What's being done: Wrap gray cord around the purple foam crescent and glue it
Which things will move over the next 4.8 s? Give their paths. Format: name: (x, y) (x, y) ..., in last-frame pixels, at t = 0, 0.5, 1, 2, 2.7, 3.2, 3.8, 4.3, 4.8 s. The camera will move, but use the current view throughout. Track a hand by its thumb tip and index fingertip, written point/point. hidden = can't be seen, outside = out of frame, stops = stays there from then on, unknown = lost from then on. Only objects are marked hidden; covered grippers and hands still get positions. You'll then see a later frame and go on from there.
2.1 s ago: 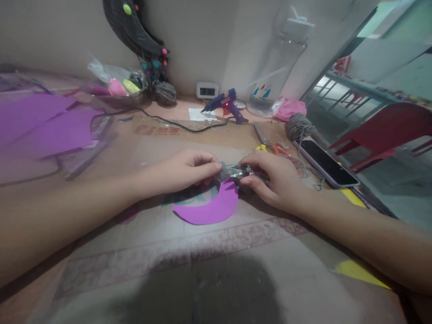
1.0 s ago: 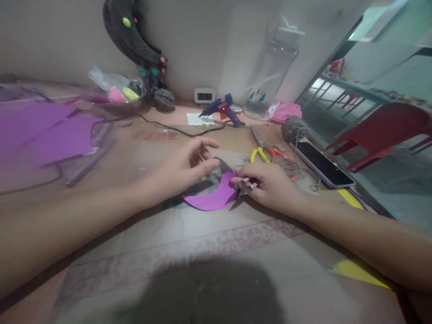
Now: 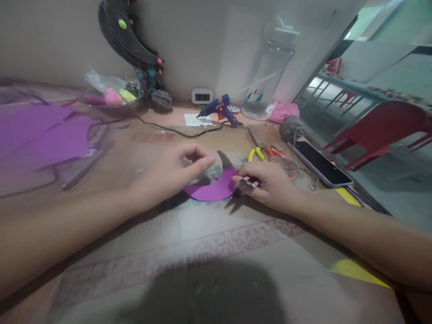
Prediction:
purple foam crescent with gray cord-wrapped tip: (223, 188) (220, 201) (218, 204) (218, 209) (218, 208) (217, 209) (218, 207) (218, 212) (217, 212)
small metal thread snips: (247, 184) (245, 187) (243, 191) (241, 194) (242, 192) (242, 192) (242, 191) (241, 194) (247, 187)
left hand: (215, 160)/(210, 166) (223, 178)/(214, 184) (220, 175)/(212, 187) (214, 156)/(214, 164) (211, 152)/(216, 158) (224, 181)/(221, 181) (220, 169)/(215, 182) (220, 171)/(210, 188) (220, 172)/(208, 189)
right hand: (233, 181)/(240, 186) (231, 189)/(239, 197) (229, 193)/(239, 199) (229, 196)/(237, 200) (228, 194)/(236, 198) (230, 194)/(237, 199) (231, 193)/(237, 199) (230, 194)/(240, 200) (235, 188)/(235, 186)

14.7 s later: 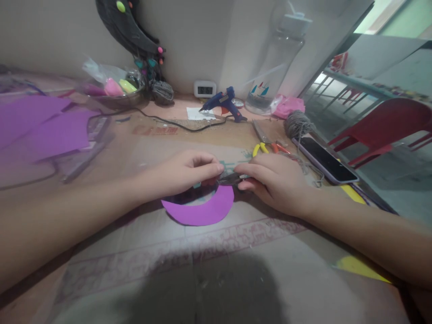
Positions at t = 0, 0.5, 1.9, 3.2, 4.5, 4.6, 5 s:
small metal thread snips: (236, 179) (236, 181) (247, 193) (246, 196) (237, 175) stops
left hand: (224, 169)/(212, 184) (225, 169)/(212, 186) (228, 181)/(224, 187) (225, 169)/(215, 185) (222, 166)/(216, 179) stops
right hand: (237, 186)/(235, 172) (239, 185)/(236, 174) (236, 192)/(243, 196) (234, 193)/(238, 196) (240, 181)/(236, 168) stops

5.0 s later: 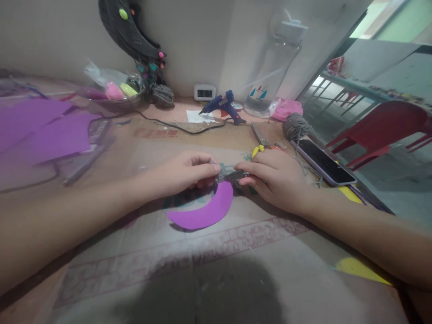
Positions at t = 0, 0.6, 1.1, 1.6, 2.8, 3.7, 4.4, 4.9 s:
purple foam crescent with gray cord-wrapped tip: (218, 208) (221, 211) (219, 208) (218, 210) (219, 210) (218, 206) (214, 217) (213, 214)
small metal thread snips: (238, 176) (238, 177) (237, 176) (238, 178) (238, 177) (246, 196) (244, 200) (243, 180)
left hand: (223, 169)/(216, 182) (222, 171)/(216, 183) (222, 170)/(216, 182) (223, 171)/(216, 183) (222, 172)/(217, 183) (227, 168)/(216, 184) (229, 187)/(221, 193) (226, 188)/(219, 194)
right hand: (239, 180)/(236, 170) (240, 182)/(235, 172) (239, 182)/(235, 170) (238, 183)/(235, 172) (239, 182)/(235, 171) (242, 195)/(239, 197) (240, 198)/(236, 199) (242, 187)/(237, 176)

